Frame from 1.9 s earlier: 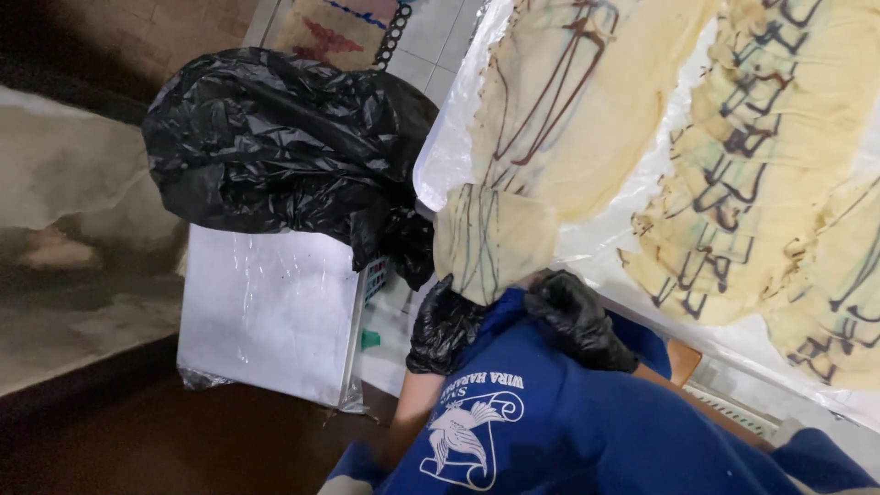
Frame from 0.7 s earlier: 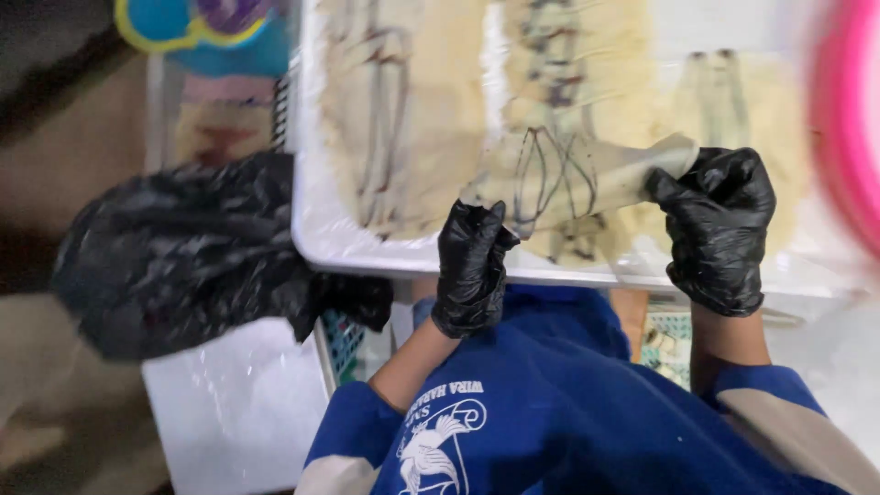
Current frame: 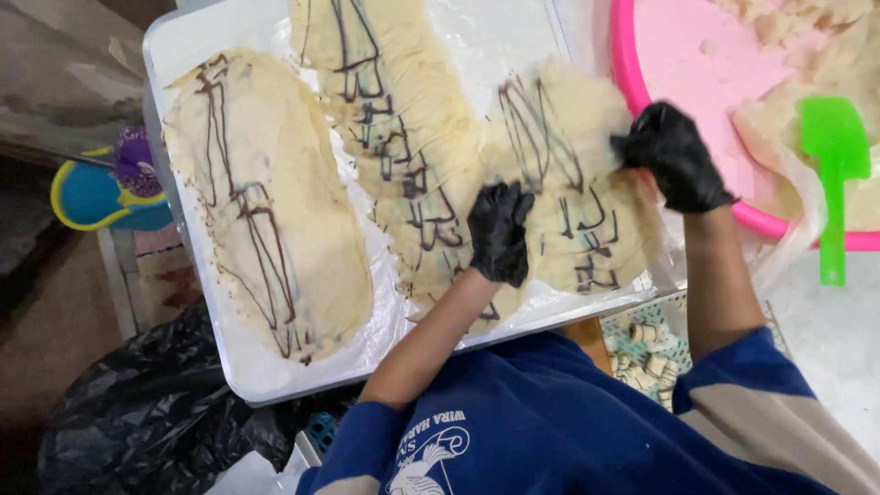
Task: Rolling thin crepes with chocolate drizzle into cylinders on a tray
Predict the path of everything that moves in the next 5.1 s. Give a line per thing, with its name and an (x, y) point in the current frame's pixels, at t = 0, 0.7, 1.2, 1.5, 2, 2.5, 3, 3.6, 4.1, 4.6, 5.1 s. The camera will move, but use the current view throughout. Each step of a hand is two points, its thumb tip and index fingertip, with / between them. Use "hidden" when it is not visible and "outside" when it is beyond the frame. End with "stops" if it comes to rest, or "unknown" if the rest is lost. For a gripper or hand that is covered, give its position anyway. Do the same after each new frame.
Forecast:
left hand: (515, 182)/(503, 191) (468, 241)/(463, 213) (517, 193)/(523, 177) (519, 163)/(526, 152) (526, 152)/(525, 143) (491, 155)/(527, 147) (527, 150)/(535, 124) (533, 142)/(544, 109) (517, 181)/(528, 156) (427, 202)/(437, 173) (241, 161)/(216, 149)
right hand: (643, 118)/(660, 120) (565, 197)/(580, 182) (530, 187)/(541, 162) (537, 189)/(544, 158) (553, 163)/(561, 129) (549, 176)/(555, 147) (547, 153)/(556, 127) (558, 135)/(570, 108) (578, 161)/(579, 136) (612, 236)/(613, 205) (331, 191)/(313, 160)

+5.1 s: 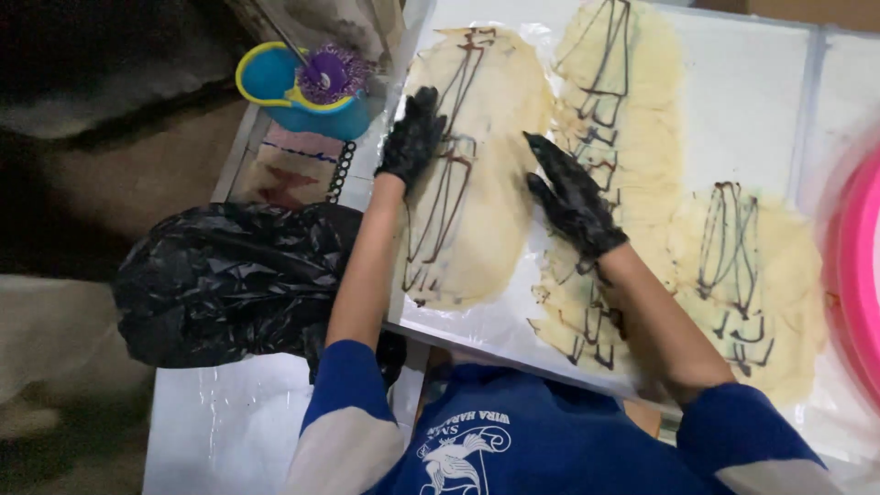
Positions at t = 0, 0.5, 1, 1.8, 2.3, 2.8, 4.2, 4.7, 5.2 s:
thin chocolate-drizzled crepe: (481, 88) (481, 88) (481, 88) (481, 88) (481, 88) (481, 88) (481, 88) (481, 88) (502, 90)
left hand: (456, 113)/(438, 94) (456, 168)/(445, 132) (463, 168)/(450, 132) (463, 168)/(449, 131) (467, 166)/(453, 130) (464, 169)/(456, 133) (465, 169)/(457, 131) (456, 102)/(461, 80) (501, 35)/(489, 25)
right hand: (536, 176)/(536, 143) (472, 49)/(497, 8) (466, 56)/(484, 33) (471, 44)/(479, 42) (476, 31)/(487, 39) (471, 46)/(475, 31) (494, 19)/(473, 7) (534, 8)/outside (504, 45)/(519, 36)

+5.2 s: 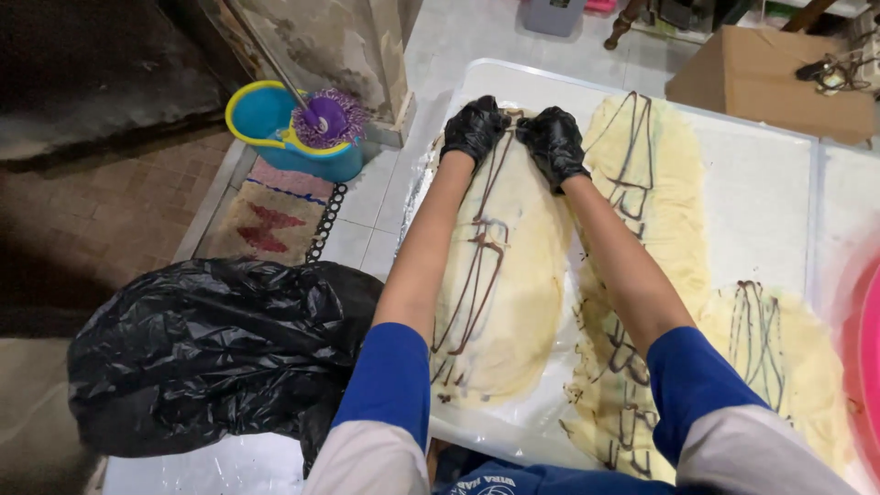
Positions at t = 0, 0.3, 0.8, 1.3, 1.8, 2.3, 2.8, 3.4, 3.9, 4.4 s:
thin chocolate-drizzled crepe: (509, 170) (506, 172) (496, 183) (492, 197) (482, 243) (478, 270) (477, 238) (518, 297) (780, 316) (747, 323)
left hand: (510, 118)/(497, 106) (507, 119)/(505, 112) (480, 127)/(483, 132) (470, 162)/(468, 151) (450, 198)/(449, 184) (443, 211)/(437, 202) (460, 256)/(444, 236) (468, 283)/(428, 271) (723, 316)/(668, 272) (668, 362)/(645, 327)
right hand: (516, 133)/(530, 124) (508, 126)/(515, 119) (505, 153)/(498, 138) (490, 177)/(488, 158) (480, 220)/(469, 201) (456, 272)/(458, 256) (514, 247)/(518, 248) (571, 269)/(590, 282) (861, 289)/outside (798, 350)/(819, 354)

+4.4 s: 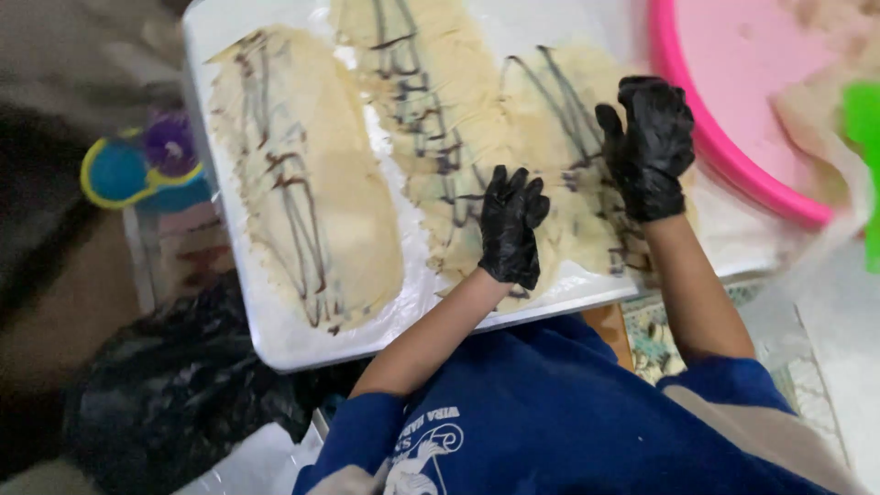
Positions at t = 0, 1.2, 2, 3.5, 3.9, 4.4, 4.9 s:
thin chocolate-drizzled crepe: (280, 94) (305, 88) (288, 190) (560, 101) (554, 90) stops
left hand: (516, 186)/(493, 165) (255, 58)/(253, 53) (233, 195)/(242, 193) (518, 139)/(501, 121) (383, 186)/(375, 169) (297, 198)/(273, 179) (300, 183)/(294, 167)
right hand: (597, 107)/(617, 100) (273, 27)/(266, 20) (263, 205)/(278, 194) (617, 74)/(638, 76) (458, 148)/(474, 140) (288, 225)/(282, 186) (282, 201)/(270, 160)

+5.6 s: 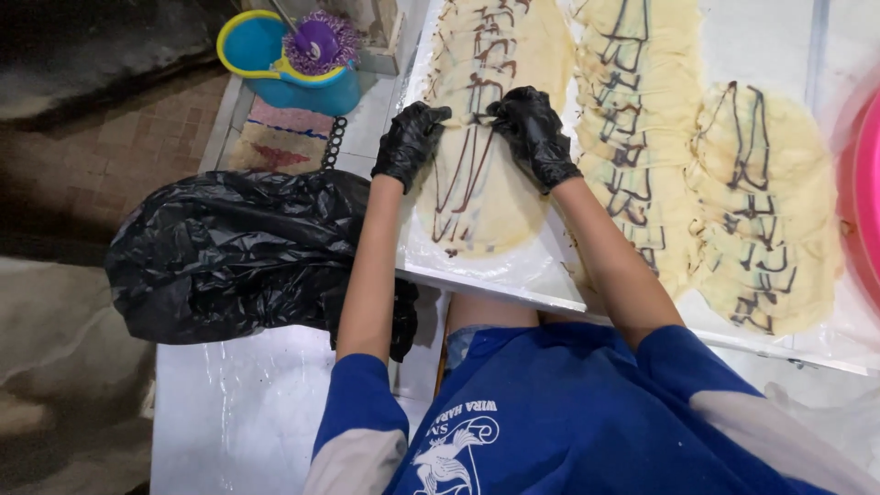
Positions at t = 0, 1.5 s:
thin chocolate-drizzled crepe: (481, 182) (460, 234)
left hand: (444, 123)/(451, 106) (428, 266)/(421, 241)
right hand: (478, 138)/(489, 104) (495, 248)/(495, 243)

